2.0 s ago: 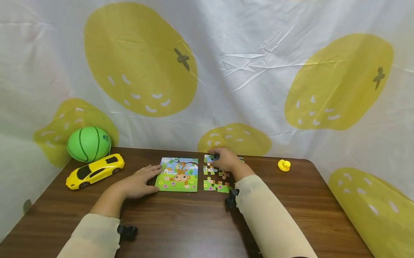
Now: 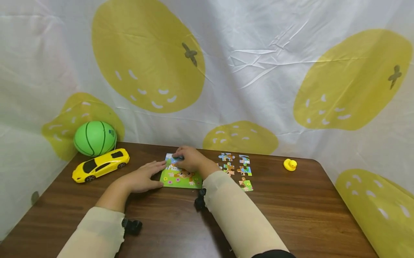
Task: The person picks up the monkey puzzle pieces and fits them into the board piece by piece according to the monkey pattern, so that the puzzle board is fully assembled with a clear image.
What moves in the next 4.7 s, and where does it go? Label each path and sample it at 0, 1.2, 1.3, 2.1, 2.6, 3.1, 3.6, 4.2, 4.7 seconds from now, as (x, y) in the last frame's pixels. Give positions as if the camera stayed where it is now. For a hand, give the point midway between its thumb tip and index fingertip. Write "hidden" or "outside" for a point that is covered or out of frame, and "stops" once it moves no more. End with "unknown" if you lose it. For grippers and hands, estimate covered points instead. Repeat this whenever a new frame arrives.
blue puzzle edge piece with leaves: (226, 157) (226, 157) (226, 157) (225, 156) (222, 154) (210, 151) (192, 153) (183, 157) (182, 159)
right hand: (177, 158) (223, 149) (226, 150) (229, 154) (226, 152) (215, 150) (198, 152) (189, 157) (189, 159)

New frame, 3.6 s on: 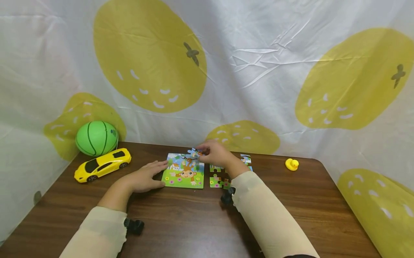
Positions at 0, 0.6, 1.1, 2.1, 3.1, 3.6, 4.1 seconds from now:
blue puzzle edge piece with leaves: (193, 153) (185, 156) stops
right hand: (200, 152) (191, 156) (190, 158) (189, 159) (235, 150) (248, 153) (248, 156)

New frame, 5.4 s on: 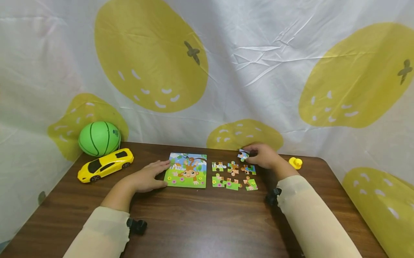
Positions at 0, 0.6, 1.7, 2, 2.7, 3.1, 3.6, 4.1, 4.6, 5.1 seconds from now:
blue puzzle corner piece with branch: (243, 155) (224, 152) (200, 159) stops
right hand: (244, 153) (226, 150) (202, 157) (202, 158) (202, 159) (202, 159) (201, 159) (203, 157) (214, 156) (220, 162)

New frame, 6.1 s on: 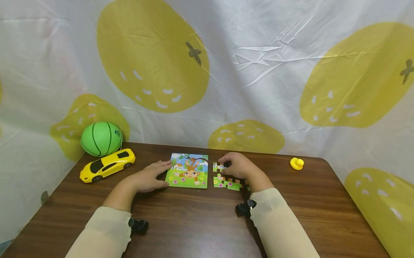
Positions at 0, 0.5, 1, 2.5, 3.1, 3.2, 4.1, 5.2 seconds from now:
puzzle edge piece with white house: (219, 167) (219, 166) (218, 166) (180, 165) (177, 165) stops
right hand: (222, 164) (221, 164) (220, 163) (185, 160) (181, 161) stops

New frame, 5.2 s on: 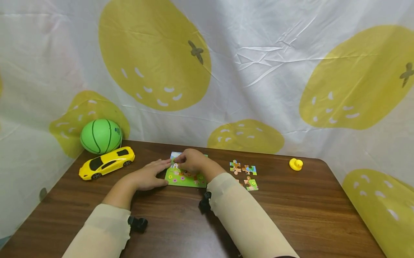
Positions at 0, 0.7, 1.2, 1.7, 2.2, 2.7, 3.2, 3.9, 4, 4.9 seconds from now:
puzzle piece with orange monkey body: (235, 167) (235, 167) (235, 167) (235, 167) (235, 167) (235, 167) (235, 167) (233, 165) (231, 164) (193, 167)
right hand: (180, 162) (181, 160) (189, 155) (215, 155) (234, 157) (236, 162) (236, 164) (235, 162) (233, 162) (197, 164)

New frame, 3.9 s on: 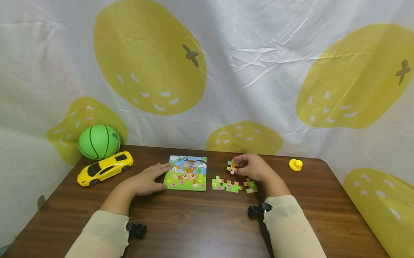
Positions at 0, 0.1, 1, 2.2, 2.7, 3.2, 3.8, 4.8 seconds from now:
puzzle piece with orange monkey body: (232, 167) (230, 166) (192, 170) (187, 171) stops
right hand: (234, 164) (232, 164) (195, 167) (190, 169) (189, 169) (189, 168) (197, 162) (242, 160)

